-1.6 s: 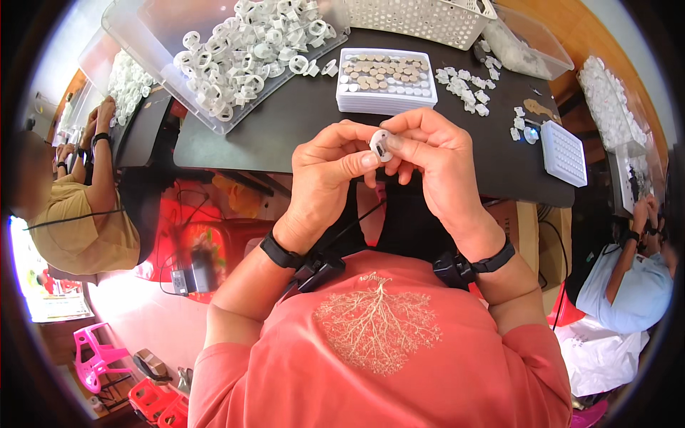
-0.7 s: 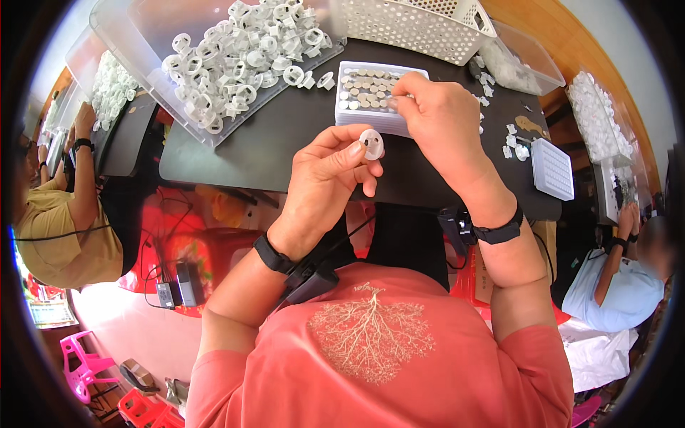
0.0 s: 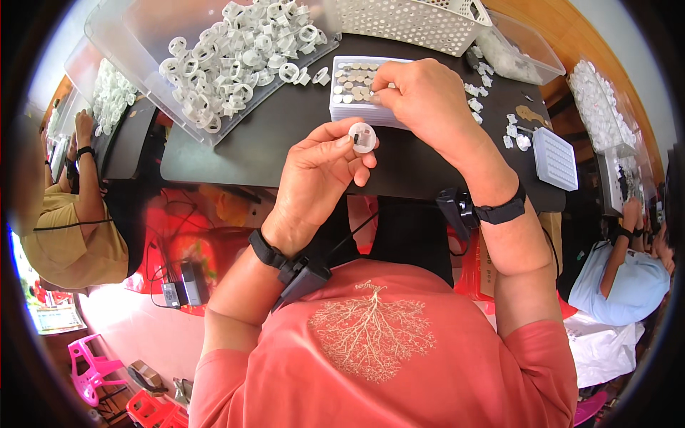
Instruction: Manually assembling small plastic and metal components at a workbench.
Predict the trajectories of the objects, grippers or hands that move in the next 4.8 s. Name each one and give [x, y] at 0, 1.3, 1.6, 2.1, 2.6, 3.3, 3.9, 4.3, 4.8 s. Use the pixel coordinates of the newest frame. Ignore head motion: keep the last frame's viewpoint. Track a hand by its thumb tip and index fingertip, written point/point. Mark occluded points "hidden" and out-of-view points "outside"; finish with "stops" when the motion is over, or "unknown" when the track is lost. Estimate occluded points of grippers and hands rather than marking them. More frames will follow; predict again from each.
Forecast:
silver button cell battery: hidden hidden hidden [342, 192] [346, 195] [373, 142] [361, 142] [359, 142] [365, 145]
left hand: [345, 135]/[360, 126] [349, 135]/[365, 126] [346, 131]/[363, 123] [346, 120]/[366, 116] [342, 122]/[366, 120] [349, 137]/[365, 127] stops
right hand: [389, 92]/[385, 93] [387, 90]/[382, 88] [394, 87]/[391, 88] [351, 193]/[356, 196] [354, 201]/[350, 193] [381, 141]/[383, 139] [369, 140]/[370, 140] [368, 140]/[370, 141] [379, 150]/[381, 145]

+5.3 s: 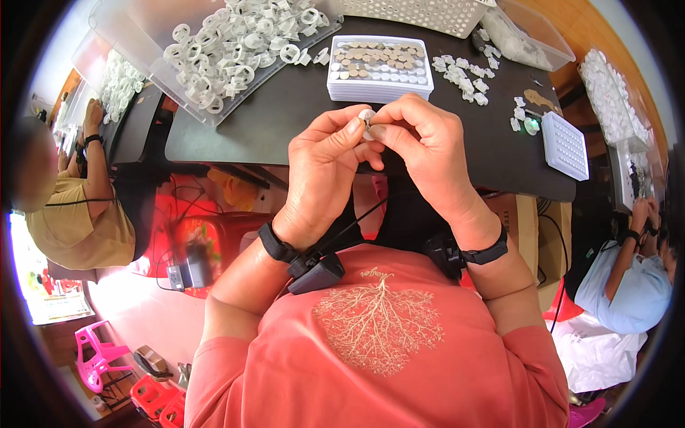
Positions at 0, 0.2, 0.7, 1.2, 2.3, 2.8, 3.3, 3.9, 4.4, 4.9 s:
translucent white plastic ring housing: [367, 123] [369, 124] [377, 127] [374, 131] [366, 124] [362, 120] [358, 118] stops
left hand: [353, 118]/[368, 112] [356, 118]/[370, 112] [365, 116]/[378, 115] [361, 120]/[376, 119] [349, 117]/[367, 114] [342, 111]/[364, 110] [342, 113]/[361, 110] [342, 112]/[357, 111] stops
right hand: [383, 125]/[381, 124] [384, 125]/[384, 125] [399, 122]/[393, 122] [383, 131]/[384, 131] [378, 64]/[382, 62] [379, 69]/[382, 68] [372, 119]/[376, 118] [366, 119]/[374, 126] [365, 121]/[373, 124] [363, 114]/[367, 114]

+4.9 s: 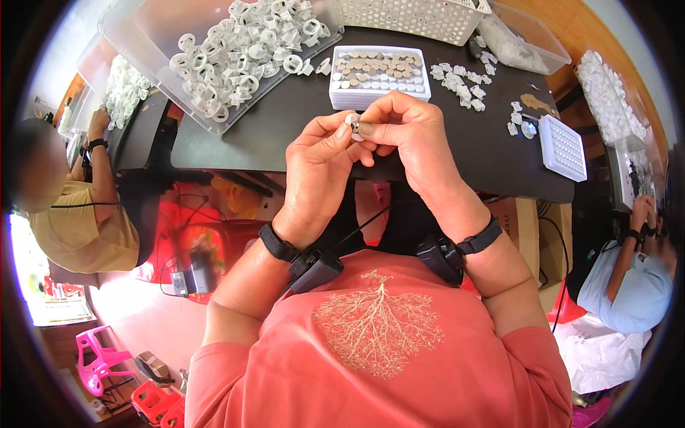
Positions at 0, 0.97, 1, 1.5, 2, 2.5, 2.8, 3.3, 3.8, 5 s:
translucent white plastic ring housing: [354, 125] [355, 126] [357, 126] [372, 133] [392, 137] [392, 141] [394, 141] [395, 142] [395, 144] [388, 142]
left hand: [344, 123]/[356, 116] [340, 123]/[354, 114] [340, 122]/[354, 113] [359, 134]/[369, 115] [395, 150]/[395, 118] [403, 152]/[402, 126] [405, 152]/[403, 126] [406, 157]/[404, 126] [408, 158]/[404, 129] [393, 154]/[392, 126]
right hand: [364, 123]/[368, 122] [359, 119]/[362, 119] [361, 119]/[364, 120] [378, 133]/[379, 130] [402, 142]/[406, 135] [403, 144]/[408, 145] [406, 143]/[409, 143] [408, 143]/[410, 141] [407, 143]/[410, 144] [399, 158]/[403, 145]

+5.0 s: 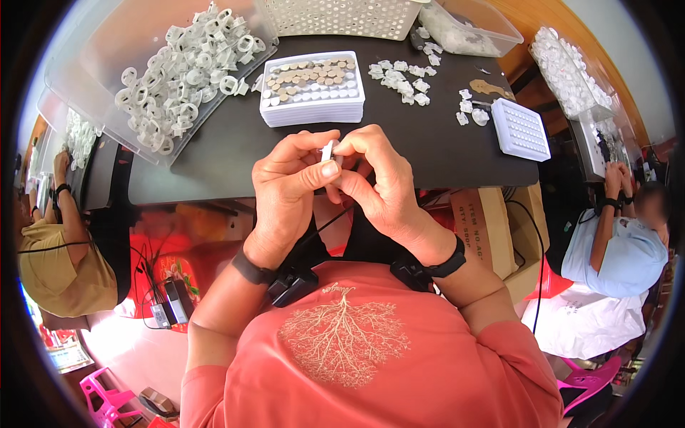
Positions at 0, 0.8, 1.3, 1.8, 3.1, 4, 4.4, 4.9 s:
translucent white plastic ring housing: [327, 154] [340, 158] [342, 159] [339, 158] [340, 163] [338, 165] [339, 164] [333, 160]
small translucent plastic cover: hidden hidden hidden hidden [423, 115] [420, 112] [418, 113] [404, 124]
left hand: [334, 166]/[331, 136] [350, 171]/[346, 138] [352, 175]/[350, 143] [350, 173]/[348, 145] [342, 171]/[343, 144] [341, 172]/[342, 145] [341, 173]/[343, 143] [328, 163]/[336, 139]
right hand: [341, 168]/[342, 156] [351, 160]/[356, 155] [350, 156]/[355, 156] [350, 156]/[354, 155] [437, 119]/[428, 111] [430, 109]/[425, 104] [422, 118]/[423, 109] [432, 112]/[426, 107]

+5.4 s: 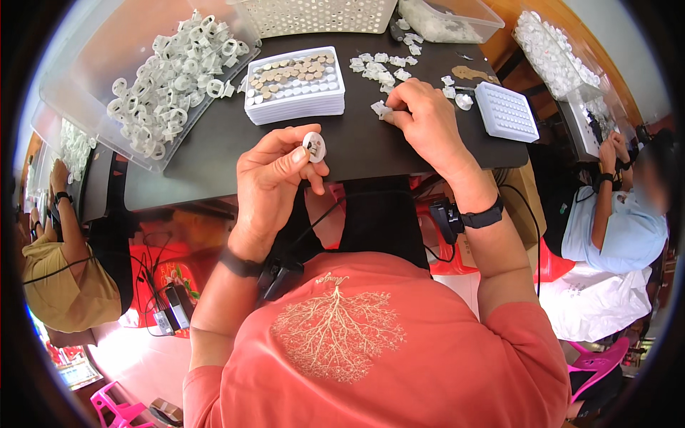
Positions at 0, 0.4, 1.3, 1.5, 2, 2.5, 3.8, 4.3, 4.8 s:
translucent white plastic ring housing: [314, 147] [306, 142] [299, 141] [299, 141] [300, 141] [303, 141] [306, 141] [308, 140] hidden
small translucent plastic cover: [380, 108] [375, 130] [301, 140] [301, 141] [301, 141] [305, 141] [308, 141] [309, 141] hidden
left hand: [304, 148]/[315, 129] [287, 142]/[305, 126] [283, 141]/[302, 126] [283, 141]/[302, 126] [284, 140]/[300, 127] [288, 140]/[303, 126] [293, 138]/[304, 127] [292, 142]/[300, 132] [220, 139]/[226, 128]
right hand: [391, 115]/[397, 109] [387, 125]/[389, 122] [308, 135]/[315, 139] [313, 137]/[321, 144] [311, 134]/[316, 142] [312, 136]/[313, 136] [305, 141]/[319, 130] [307, 148]/[314, 139] [255, 20]/[252, 9]

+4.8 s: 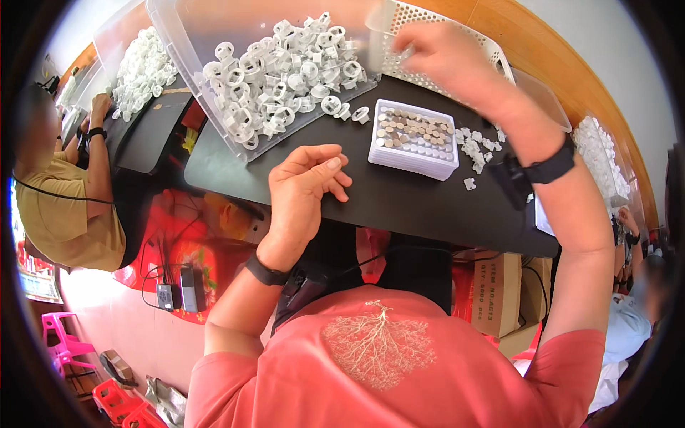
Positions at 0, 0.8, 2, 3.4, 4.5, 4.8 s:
translucent white plastic ring housing: [361, 114] [374, 151] [429, 208] [399, 177] [405, 192] [404, 192]
left hand: [333, 160]/[338, 151] [347, 153]/[367, 138] [411, 192]/[423, 192] [383, 179]/[398, 168] [392, 185]/[400, 178] [394, 186]/[401, 180]
right hand: [406, 64]/[403, 50] [376, 141]/[372, 127] [433, 211]/[439, 195] [419, 127]/[416, 130] [421, 189]/[420, 193] [410, 194]/[416, 197]

